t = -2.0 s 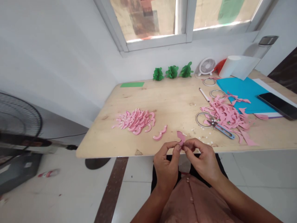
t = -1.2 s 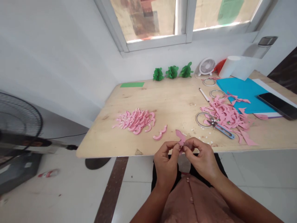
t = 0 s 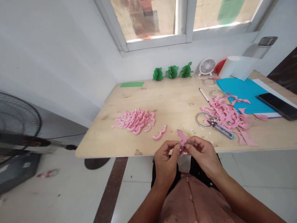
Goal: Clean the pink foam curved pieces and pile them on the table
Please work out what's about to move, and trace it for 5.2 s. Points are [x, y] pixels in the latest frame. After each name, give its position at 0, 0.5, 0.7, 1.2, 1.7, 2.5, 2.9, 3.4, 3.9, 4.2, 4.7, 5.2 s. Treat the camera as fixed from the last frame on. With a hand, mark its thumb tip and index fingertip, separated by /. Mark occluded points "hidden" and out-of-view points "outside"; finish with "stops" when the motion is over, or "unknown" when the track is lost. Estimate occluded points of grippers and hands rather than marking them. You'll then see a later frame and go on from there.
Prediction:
pink foam curved piece stack: [183, 140] [183, 140] [182, 140] [182, 140] [180, 142] [182, 143] [182, 145] [183, 146] [183, 145] [182, 146] [185, 143] [184, 143]
left hand: [179, 145]/[181, 148] [179, 146]/[181, 148] [179, 145]/[181, 147] [179, 147]/[181, 148] [177, 142]/[177, 145] [179, 142]/[180, 145] [177, 144]/[178, 147] [180, 145]/[181, 148] [180, 142]/[179, 147] [178, 143]/[179, 148] [160, 138]/[159, 136] [159, 136]/[160, 135]
right hand: [186, 145]/[185, 149] [185, 145]/[185, 150] [184, 144]/[184, 149] [185, 146]/[185, 150] [188, 146]/[188, 150] [191, 142]/[186, 141] [189, 143]/[184, 142] [182, 142]/[184, 146] [183, 142]/[184, 146] [182, 143]/[184, 147] [185, 139]/[185, 143] [185, 139]/[185, 144]

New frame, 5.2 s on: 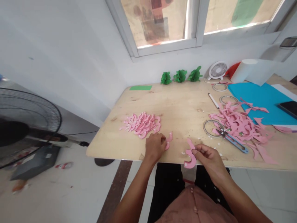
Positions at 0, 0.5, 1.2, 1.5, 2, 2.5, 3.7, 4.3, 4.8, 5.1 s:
pink foam curved piece: [168, 141] [170, 141] [192, 153] [191, 152] stops
left hand: [164, 142]/[166, 141] [166, 143]/[167, 143] [190, 155]/[188, 155] [189, 155]/[187, 155] [189, 155]/[186, 154] [190, 154]/[187, 153] [189, 153]/[185, 153] stops

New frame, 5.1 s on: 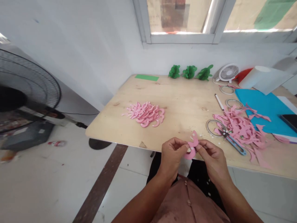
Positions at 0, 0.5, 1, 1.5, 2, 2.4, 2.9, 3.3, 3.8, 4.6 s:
pink foam curved piece stack: [193, 147] [193, 147] [194, 147] [195, 148] [196, 150] [196, 150] [196, 151] [196, 154] stops
pink foam curved piece: [193, 145] [193, 146] [194, 146] [194, 146] [196, 148] [196, 149] [196, 150] [196, 153] stops
left hand: [191, 146]/[188, 146] [190, 147]/[188, 147] [191, 147]/[189, 147] [191, 148]/[189, 148] [191, 150]/[191, 150] [192, 150]/[188, 147] [193, 152]/[190, 145] [193, 158]/[197, 151] [192, 157]/[195, 152] [192, 158]/[194, 151]
right hand: [195, 145]/[191, 143] [197, 144]/[195, 144] [200, 142]/[196, 146] [199, 142]/[196, 146] [200, 144]/[197, 149] [200, 145]/[197, 148] stops

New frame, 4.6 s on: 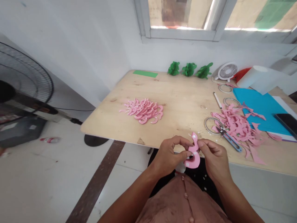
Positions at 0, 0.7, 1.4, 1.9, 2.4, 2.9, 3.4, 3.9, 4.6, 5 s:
pink foam curved piece stack: [194, 151] [195, 151] [193, 154] [193, 154] [193, 154] [192, 157] [194, 160] [196, 169] [197, 182] [196, 185]
pink foam curved piece: [194, 149] [194, 150] [193, 153] [193, 153] [193, 152] [193, 155] [194, 158] [197, 167] [197, 180] [196, 183]
left hand: [190, 154]/[192, 148] [190, 154]/[193, 148] [195, 144]/[193, 141] [197, 142]/[194, 143] [197, 142]/[195, 142] [193, 139]/[191, 146] [190, 138]/[193, 147] [193, 148]/[196, 156] [198, 166]/[197, 174] [197, 172]/[196, 174]
right hand: [198, 143]/[195, 146] [197, 143]/[195, 147] [197, 145]/[193, 152] [196, 146]/[191, 152] [197, 147]/[193, 154] [195, 148]/[192, 155] [197, 150]/[193, 156] [199, 156]/[195, 163] [202, 169]/[197, 177] [197, 177]/[192, 180]

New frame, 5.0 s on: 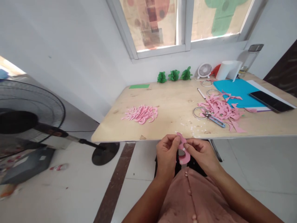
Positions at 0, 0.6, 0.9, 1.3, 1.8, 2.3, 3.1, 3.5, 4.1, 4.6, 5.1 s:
pink foam curved piece stack: [183, 149] [181, 143] [182, 143] [178, 135] [176, 125] [176, 126] [175, 126] [176, 126] [174, 126] [176, 127] [180, 130]
pink foam curved piece: [183, 147] [182, 141] [182, 141] [178, 135] [176, 124] [177, 126] [175, 125] [176, 126] [174, 126] [176, 127] [180, 130]
left hand: [180, 137]/[182, 140] [181, 143]/[181, 145] [181, 143]/[179, 142] [178, 136]/[178, 139] [177, 127]/[177, 131] [178, 129]/[177, 131] [175, 129]/[176, 131] [176, 129]/[177, 131] [173, 125]/[173, 129] [176, 127]/[175, 131] [175, 128]/[173, 124]
right hand: [184, 144]/[182, 149] [184, 145]/[181, 148] [184, 145]/[182, 149] [186, 139]/[186, 135] [179, 130]/[178, 131] [181, 131]/[180, 135] [180, 130]/[178, 131] [179, 129]/[178, 132] [186, 124]/[184, 124] [184, 122]/[181, 124] [179, 124]/[178, 127]

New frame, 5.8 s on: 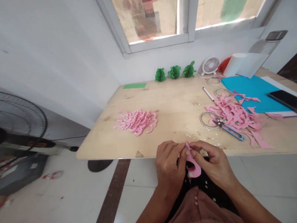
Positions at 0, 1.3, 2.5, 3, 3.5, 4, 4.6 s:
pink foam curved piece stack: [191, 159] [194, 163] [197, 159] stops
pink foam curved piece: [191, 159] [194, 163] [197, 159] stops
pink foam curved piece: hidden hidden hidden [153, 121] [153, 119] [156, 122] [168, 126]
left hand: [184, 150]/[190, 146] [184, 148]/[188, 151] [179, 138]/[180, 141] [176, 137]/[177, 137] [155, 129]/[155, 127] [161, 132]/[163, 134] [154, 128]/[156, 132]
right hand: [191, 151]/[186, 151] [192, 152]/[187, 152] [195, 148]/[190, 146] [196, 147]/[192, 144] stops

